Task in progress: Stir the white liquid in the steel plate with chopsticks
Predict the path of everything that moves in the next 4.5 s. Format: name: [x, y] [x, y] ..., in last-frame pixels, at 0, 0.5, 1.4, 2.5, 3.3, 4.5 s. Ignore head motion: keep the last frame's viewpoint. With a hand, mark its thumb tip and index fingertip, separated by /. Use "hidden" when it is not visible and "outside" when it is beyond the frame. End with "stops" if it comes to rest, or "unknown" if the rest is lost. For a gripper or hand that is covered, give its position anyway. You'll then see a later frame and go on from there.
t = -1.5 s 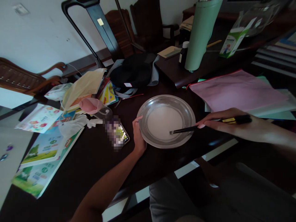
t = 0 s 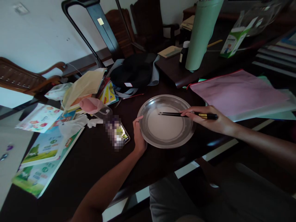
pair of black chopsticks with gold bands: [189, 115] [206, 128] [211, 124] [195, 127] [213, 117] [198, 126]
right hand: [185, 115]/[180, 117] [199, 127]/[193, 129] [203, 123]/[197, 125] [190, 126]/[185, 128] [205, 115]/[199, 117] [192, 124]/[187, 126]

